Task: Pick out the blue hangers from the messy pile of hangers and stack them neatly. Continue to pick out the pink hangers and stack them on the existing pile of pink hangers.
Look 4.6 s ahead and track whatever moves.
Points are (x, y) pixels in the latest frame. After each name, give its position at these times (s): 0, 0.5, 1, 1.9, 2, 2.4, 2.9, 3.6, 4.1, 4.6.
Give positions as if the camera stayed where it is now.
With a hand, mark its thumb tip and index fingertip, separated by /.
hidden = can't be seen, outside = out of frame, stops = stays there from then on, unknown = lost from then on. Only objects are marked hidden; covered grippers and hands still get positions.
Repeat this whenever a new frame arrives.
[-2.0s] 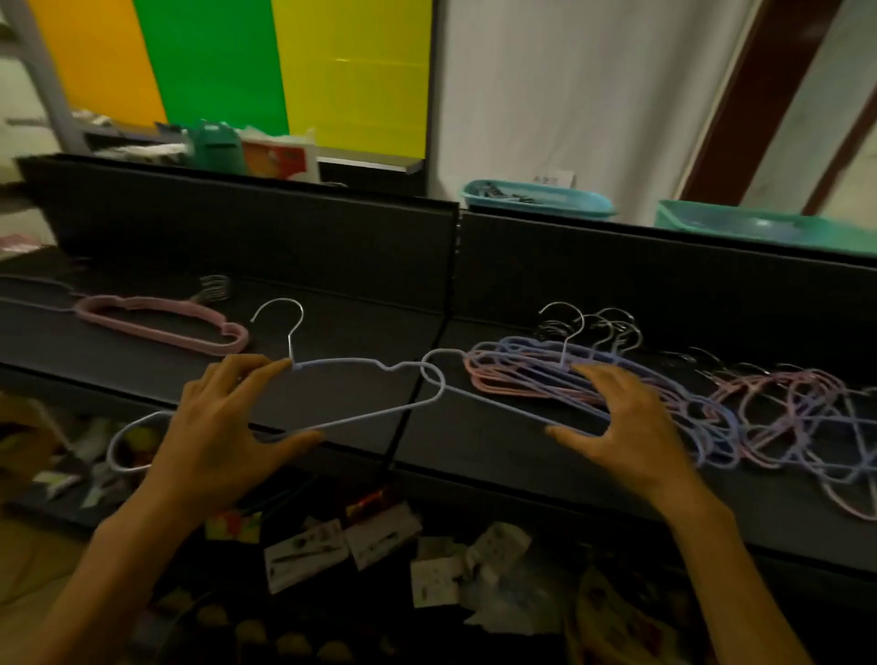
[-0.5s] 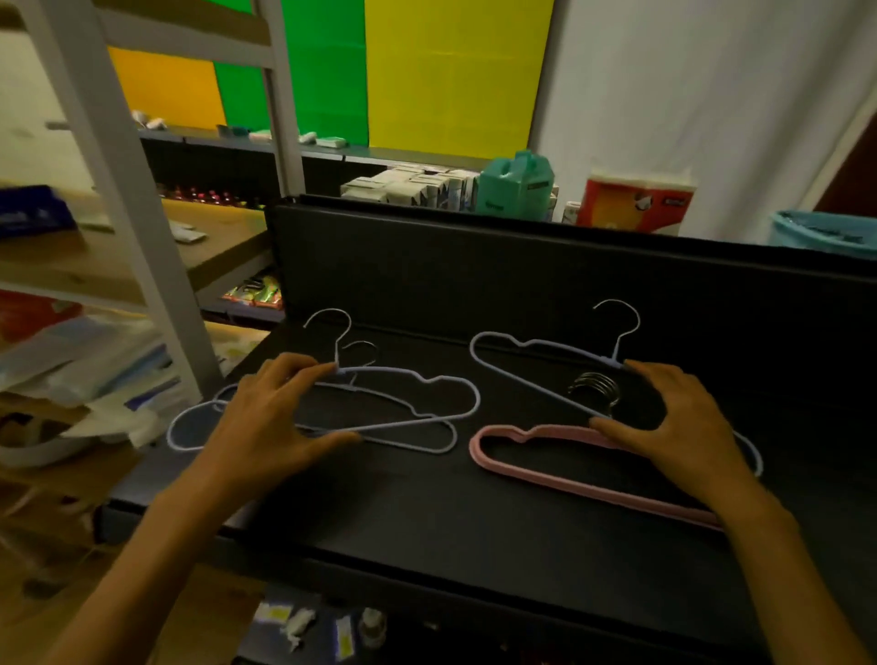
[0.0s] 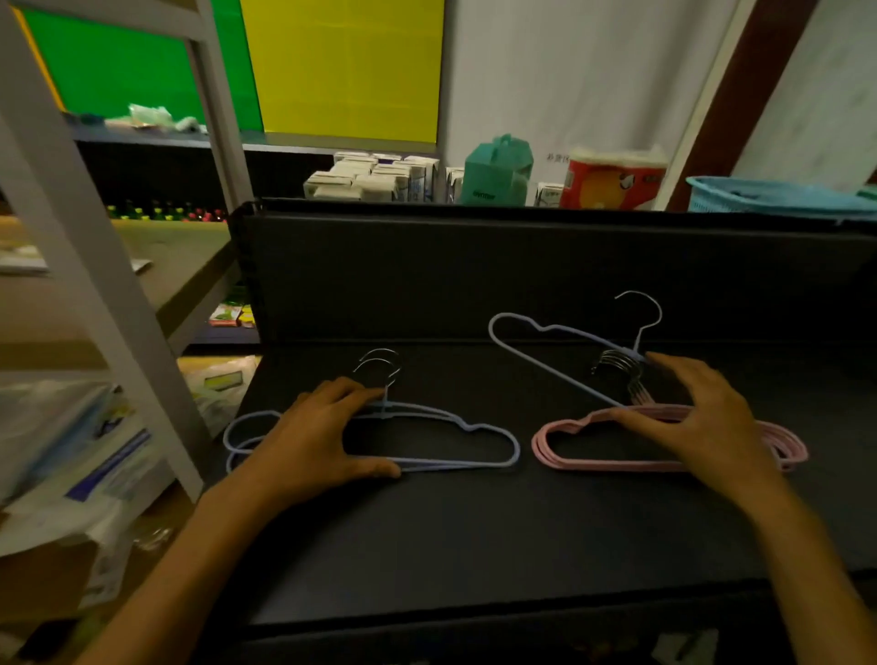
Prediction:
blue hanger: (630, 384) (609, 386) (606, 392) (439, 410) (428, 414) (416, 419) (416, 426) (382, 421) (382, 421) hidden
left hand: (401, 467)/(391, 381) (411, 468)/(393, 382) (414, 470)/(393, 386) (236, 453)/(210, 372) (242, 457)/(218, 373) (281, 463)/(264, 381) (281, 462)/(269, 386) (471, 441)/(458, 364) outside outside
right hand: (614, 418)/(646, 352) (590, 419)/(621, 349) (595, 427)/(624, 360) (410, 470)/(423, 382) (399, 473)/(409, 390) (390, 472)/(399, 396) (387, 472)/(398, 394) (592, 454)/(603, 389) outside outside

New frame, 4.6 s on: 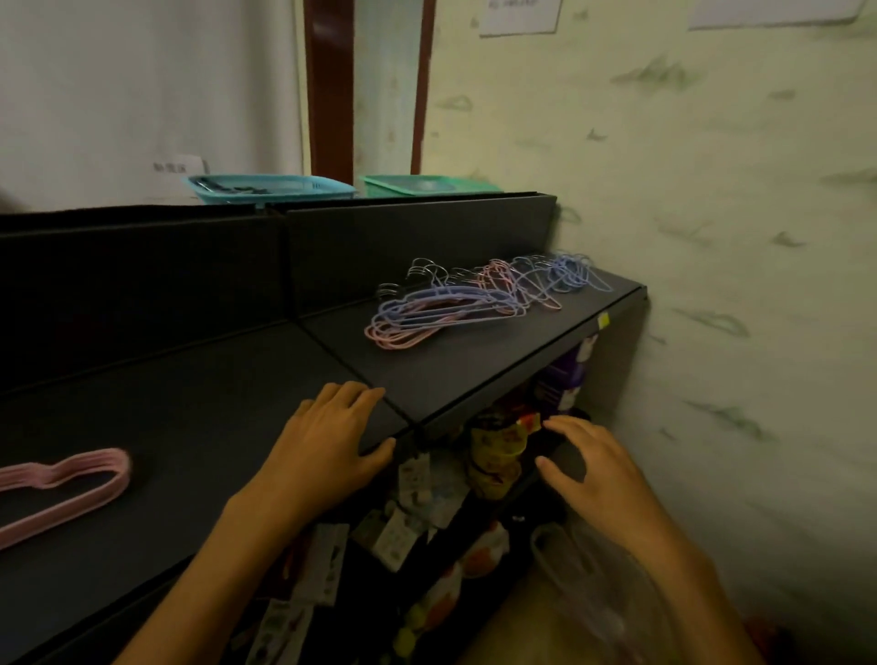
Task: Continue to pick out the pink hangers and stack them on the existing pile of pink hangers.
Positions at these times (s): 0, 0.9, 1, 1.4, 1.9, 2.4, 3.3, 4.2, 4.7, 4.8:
blue hanger: hidden (448, 311) (448, 311) (453, 313) (418, 314) (388, 333) (400, 348) outside hidden hidden
blue hanger: hidden (452, 311) (452, 311) (452, 311) (452, 311) (452, 313) (450, 299) (245, 399) outside outside
left hand: (403, 434)/(391, 373) (467, 323)/(437, 280) (469, 324)/(436, 282) (464, 322)/(432, 285) (447, 328)/(405, 291) (418, 348)/(370, 308) (443, 356)/(364, 332) outside unknown
right hand: (536, 459)/(539, 420) (533, 307)/(527, 290) (529, 301)/(522, 285) (516, 291)/(505, 274) (497, 296)/(485, 277) (473, 315)/(461, 284) (472, 311)/(458, 271) (267, 430)/(246, 356) outside outside

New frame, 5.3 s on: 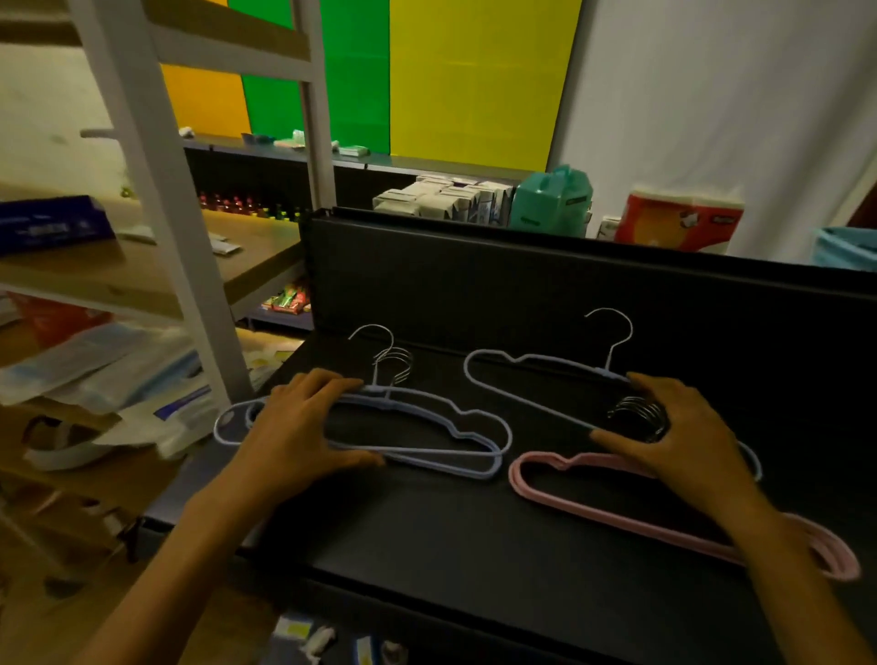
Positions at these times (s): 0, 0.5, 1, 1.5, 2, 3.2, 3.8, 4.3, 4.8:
blue hanger: (603, 403) (607, 429) (602, 425) (593, 420) (587, 423) (487, 415) (416, 426) (415, 428) (399, 421)
left hand: (382, 459)/(367, 376) (382, 455)/(390, 380) (378, 456)/(383, 379) (377, 456)/(383, 385) (379, 456)/(381, 385) (287, 402)/(292, 336) (278, 400)/(285, 333) (285, 395)/(293, 333) (395, 427)/(403, 362)
right hand: (593, 440)/(630, 371) (567, 447)/(621, 391) (559, 448)/(614, 392) (554, 443)/(607, 384) (544, 447)/(595, 385) (435, 442)/(480, 373) (364, 451)/(405, 386) (362, 449)/(403, 385) (497, 451)/(524, 401)

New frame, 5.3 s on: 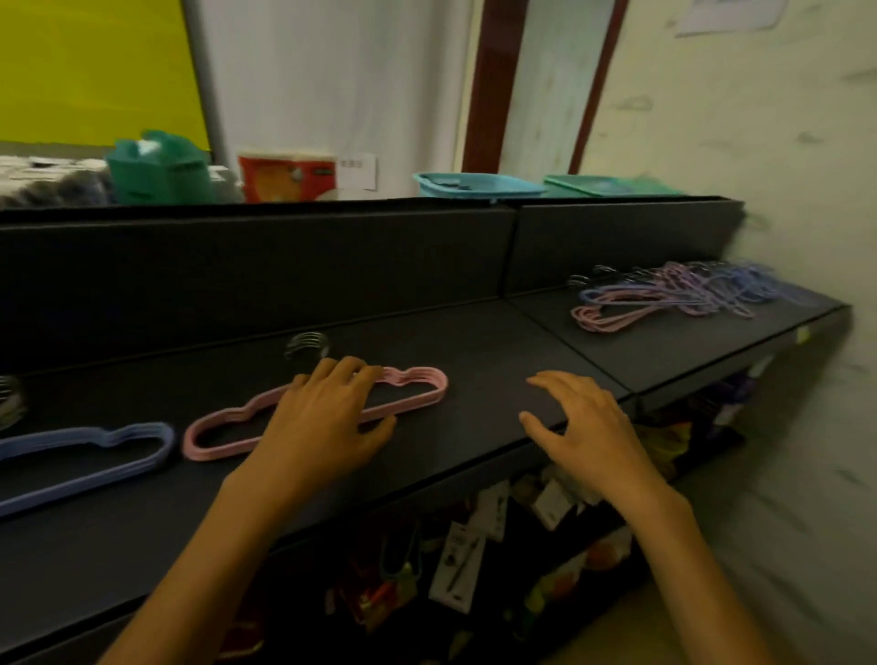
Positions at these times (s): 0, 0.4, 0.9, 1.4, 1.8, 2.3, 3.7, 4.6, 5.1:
blue hanger: hidden (635, 296) (635, 296) (635, 296) (638, 297) (634, 299) (618, 312) (538, 421) (305, 574)
blue hanger: hidden (634, 300) (634, 300) (634, 300) (634, 300) (634, 300) (676, 288) (566, 330) (404, 375)
left hand: (406, 414)/(396, 353) (614, 384)/(594, 337) (674, 324)/(657, 291) (657, 302)/(623, 273) (657, 302)/(624, 271) (658, 307)/(625, 275) (650, 325)/(606, 295) (597, 439)/(510, 404) (379, 596)/(246, 572)
right hand: (520, 412)/(526, 374) (712, 411)/(712, 382) (747, 341)/(746, 323) (696, 298)/(689, 282) (689, 285)/(679, 270) (682, 287)/(668, 273) (699, 299)/(691, 263) (601, 351)/(586, 299) (439, 399)/(422, 330)

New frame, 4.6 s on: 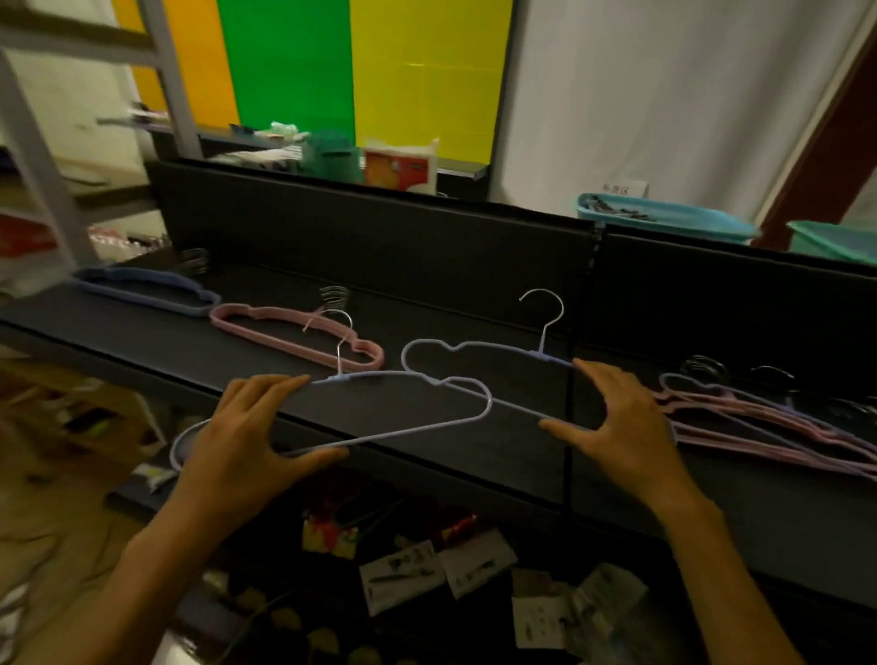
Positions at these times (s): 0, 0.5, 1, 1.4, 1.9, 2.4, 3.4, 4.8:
blue hanger: (336, 411) (126, 382) (94, 296) (131, 278) (153, 282) (151, 282) (152, 285) hidden
blue hanger: (537, 385) (333, 335) (264, 281) (269, 269) (254, 270) (243, 270) (234, 269) (133, 274)
left hand: (340, 454)/(311, 376) (114, 410)/(103, 356) (71, 311)/(75, 269) (103, 287)/(122, 250) (122, 285)/(156, 253) (121, 287)/(152, 255) (122, 292)/(154, 256) (75, 250)/(95, 219)
right hand: (542, 425)/(576, 357) (327, 362)/(358, 303) (252, 303)/(286, 256) (258, 289)/(295, 249) (243, 291)/(287, 258) (236, 294)/(277, 259) (232, 295)/(274, 259) (135, 293)/(184, 264)

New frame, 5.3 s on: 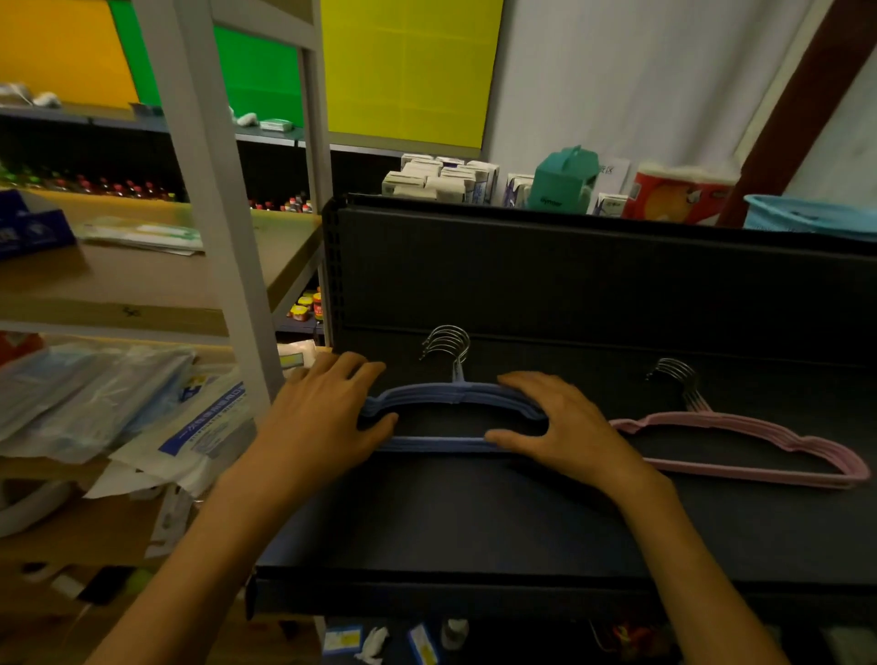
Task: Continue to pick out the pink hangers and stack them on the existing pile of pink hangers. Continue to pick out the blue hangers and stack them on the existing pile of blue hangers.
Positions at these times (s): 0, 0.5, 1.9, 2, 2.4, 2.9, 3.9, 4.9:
left hand: (405, 411)/(392, 347) (585, 418)/(568, 356) outside outside outside outside outside outside
right hand: (488, 433)/(499, 369) (732, 456)/(742, 406) outside outside outside outside outside outside

